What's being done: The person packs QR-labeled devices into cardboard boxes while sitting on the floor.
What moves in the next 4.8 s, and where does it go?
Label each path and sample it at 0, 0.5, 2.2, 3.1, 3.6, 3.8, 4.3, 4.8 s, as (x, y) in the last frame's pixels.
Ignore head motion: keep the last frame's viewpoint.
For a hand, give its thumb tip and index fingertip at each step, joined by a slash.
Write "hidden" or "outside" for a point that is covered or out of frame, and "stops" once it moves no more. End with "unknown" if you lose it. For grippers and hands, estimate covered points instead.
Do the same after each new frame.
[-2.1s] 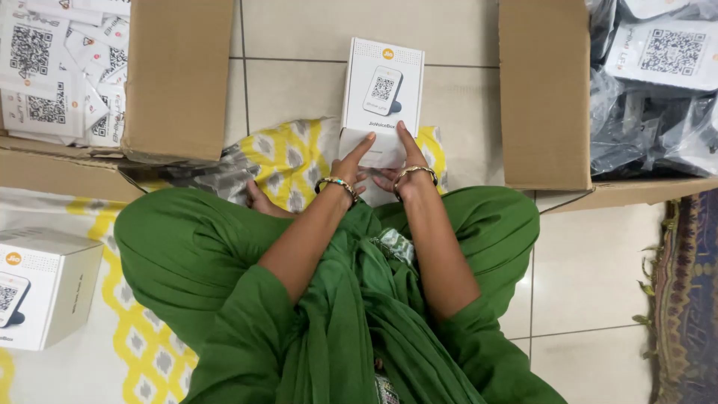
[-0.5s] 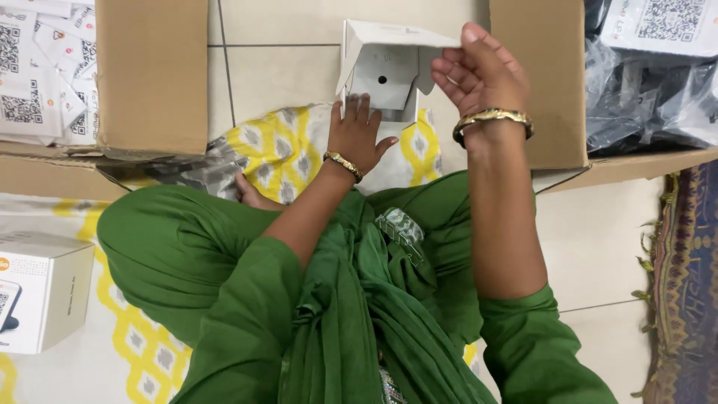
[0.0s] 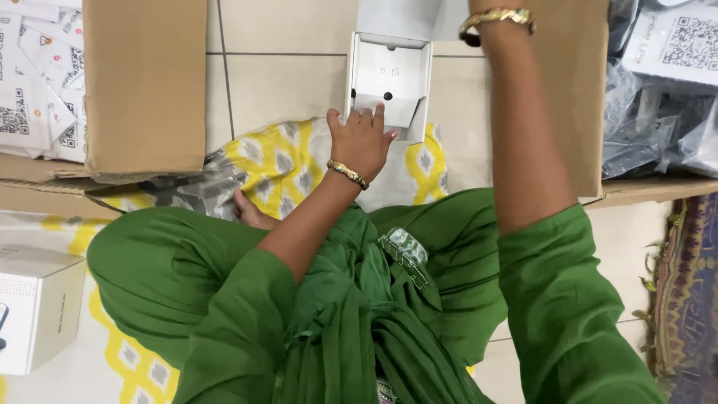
white JioVoiceBox box: (388, 85) (383, 94) (376, 109) stops
plastic-wrapped QR device: hidden hidden outside outside outside outside (469, 365) (366, 331)
left hand: (394, 132)/(379, 103) (363, 102)/(373, 69) outside outside outside outside (455, 304)/(436, 229) (335, 233)/(339, 226)
right hand: outside/(474, 4) (399, 117)/(389, 65) outside outside outside outside (476, 286)/(490, 240) (422, 250)/(414, 241)

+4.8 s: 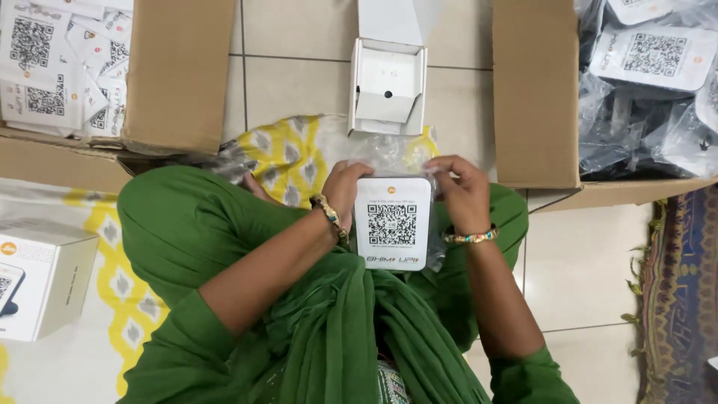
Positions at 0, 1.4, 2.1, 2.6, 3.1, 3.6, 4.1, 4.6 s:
white JioVoiceBox box: (387, 88) (387, 88) (396, 94) (393, 108) stops
plastic-wrapped QR device: (393, 222) (402, 96) (397, 93) (395, 98) (397, 111) stops
white QR code packet: hidden hidden hidden hidden (63, 42) (58, 32) (73, 44) (57, 74)
left hand: (364, 161)/(366, 160) (375, 84)/(362, 70) (376, 92)/(366, 64) (393, 135)/(384, 89) (162, 78)/(84, 38) (119, 60)/(81, 39) (127, 73)/(95, 53) (22, 74)/outside
right hand: (435, 170)/(429, 164) (427, 75)/(441, 70) (415, 80)/(428, 52) (409, 122)/(434, 77) (434, 125)/(437, 109) (298, 77)/(291, 63) (132, 65)/(130, 49) (102, 44)/(100, 33)

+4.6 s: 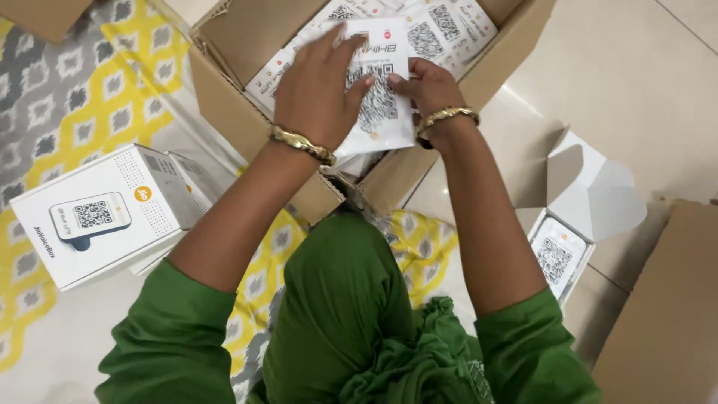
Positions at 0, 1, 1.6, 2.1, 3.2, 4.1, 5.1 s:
white JioVoiceBox box: (553, 256) (553, 256) (571, 257) (643, 283) (629, 291) (637, 288) (663, 267)
white QR code packet: (374, 88) (557, 244) (552, 250) (567, 256) hidden hidden hidden
left hand: (373, 82)/(362, 40) (522, 255)/(526, 229) (525, 280)/(539, 243) (540, 283)/(521, 220) (528, 266)/(550, 245) (562, 245)/(551, 213) (581, 199)/(564, 197)
right hand: (389, 79)/(387, 70) (566, 254)/(583, 248) (644, 216)/(594, 202) (630, 266)/(630, 252) (548, 300)/(606, 282) (595, 276)/(609, 264) (672, 251)/(644, 237)

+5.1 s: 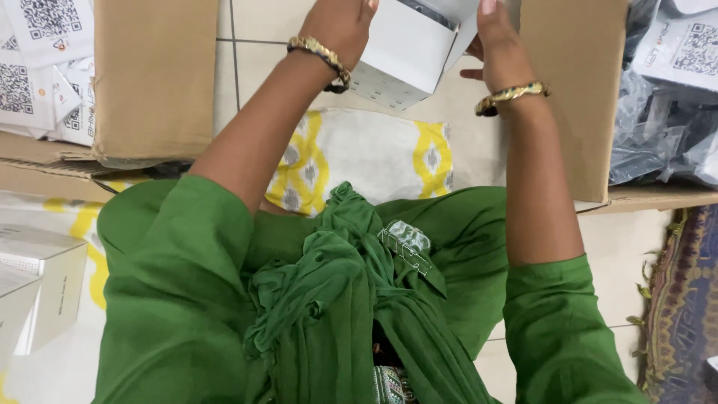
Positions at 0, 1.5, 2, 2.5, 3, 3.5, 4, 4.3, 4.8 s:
white JioVoiceBox box: (406, 50) (367, 28) outside hidden hidden hidden hidden hidden hidden
white JioVoiceBox box: (16, 312) (16, 312) (16, 312) (16, 312) (16, 312) outside (323, 157) (414, 86) (429, 75)
left hand: (375, 1)/(365, 10) (347, 102)/(374, 86) outside (224, 218)/(222, 186) outside outside/(15, 401) (230, 259)/(217, 203) (382, 117)/(364, 114) (400, 102)/(388, 119)
right hand: (489, 5)/(473, 4) (383, 93)/(374, 67) outside (294, 71)/(277, 50) (29, 346)/(41, 280) (12, 363)/(37, 293) (359, 141)/(350, 44) (451, 100)/(432, 101) (457, 113)/(440, 122)

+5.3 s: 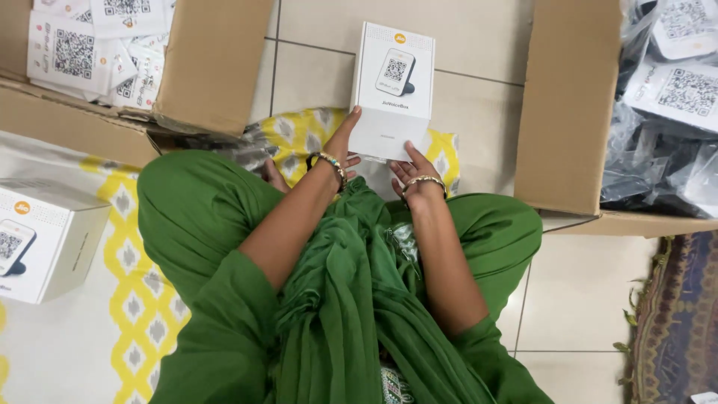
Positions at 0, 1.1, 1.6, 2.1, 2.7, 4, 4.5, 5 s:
white JioVoiceBox box: (394, 81) (385, 84) (398, 103) (396, 95) (368, 84) stops
plastic-wrapped QR device: hidden outside outside outside outside (709, 157) (636, 201) (653, 197)
left hand: (359, 113)/(353, 130) (370, 156)/(376, 122) (378, 138)/(375, 115) (360, 151)/(369, 113) (367, 143)/(376, 115) (606, 126)/(595, 103) (659, 183)/(625, 159) (655, 174)/(622, 166)
right hand: (410, 139)/(404, 152) (463, 5)/outside (388, 129)/(383, 50) (408, 96)/(426, 57) outside outside (694, 190)/(701, 167) (716, 232)/outside

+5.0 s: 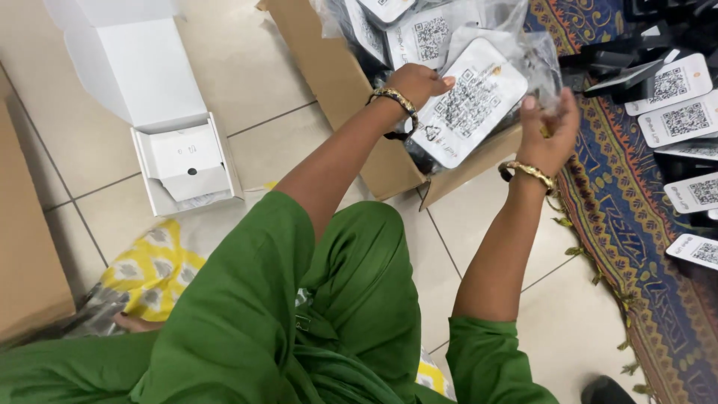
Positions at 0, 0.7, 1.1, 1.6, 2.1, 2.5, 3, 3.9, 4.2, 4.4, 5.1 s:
plastic-wrapped QR device: (469, 103) (198, 177) (133, 159) (154, 162) (156, 169) (153, 174) (155, 181) (83, 246) stops
white QR code packet: outside outside outside outside outside outside outside outside outside outside (166, 179)
left hand: (456, 84)/(436, 92) (172, 100)/(173, 81) (132, 145)/(139, 147) (150, 153)/(127, 145) (156, 168)/(147, 152) (184, 215)/(149, 161) (185, 218)/(146, 162) outside outside outside (111, 197)/(82, 176)
right hand: (526, 101)/(563, 89) (231, 161)/(228, 107) (160, 138)/(166, 130) (179, 145)/(185, 142) (190, 158)/(205, 130) (210, 205)/(200, 145) (195, 212)/(174, 142) outside/(12, 249) outside outside (194, 182)/(202, 169)

